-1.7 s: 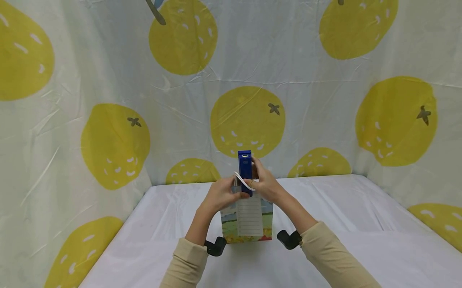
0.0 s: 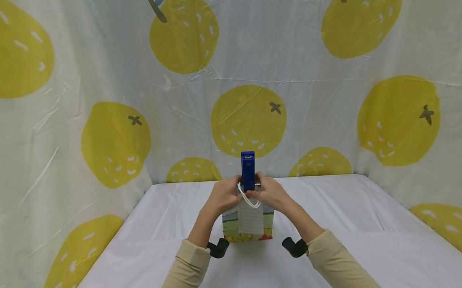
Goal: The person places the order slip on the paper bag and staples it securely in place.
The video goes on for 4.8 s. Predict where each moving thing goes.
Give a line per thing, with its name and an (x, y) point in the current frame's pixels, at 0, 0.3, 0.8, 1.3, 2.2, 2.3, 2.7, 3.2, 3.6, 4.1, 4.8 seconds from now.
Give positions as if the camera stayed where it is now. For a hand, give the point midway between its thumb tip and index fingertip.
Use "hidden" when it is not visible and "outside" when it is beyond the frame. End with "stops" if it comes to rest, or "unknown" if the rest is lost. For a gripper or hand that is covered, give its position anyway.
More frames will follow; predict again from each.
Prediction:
blue stapler: (248, 171) (248, 172) (247, 170) (245, 171) (247, 168) (247, 168) (259, 165) (281, 166) (285, 171) (294, 180) (302, 194)
left hand: (251, 187) (251, 187) (248, 185) (250, 187) (251, 187) (251, 187) (250, 188) (243, 185) (242, 183) (241, 179) (231, 180)
right hand: (251, 185) (252, 187) (251, 185) (249, 186) (253, 181) (253, 179) (262, 175) (278, 172) (283, 176) (298, 181) (308, 194)

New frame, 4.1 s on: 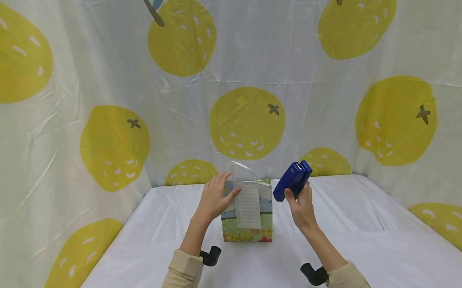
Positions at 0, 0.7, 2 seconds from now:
blue stapler: (292, 181) (301, 196) (309, 221)
left hand: (240, 181) (230, 182) (220, 193)
right hand: (296, 182) (307, 195) (319, 214)

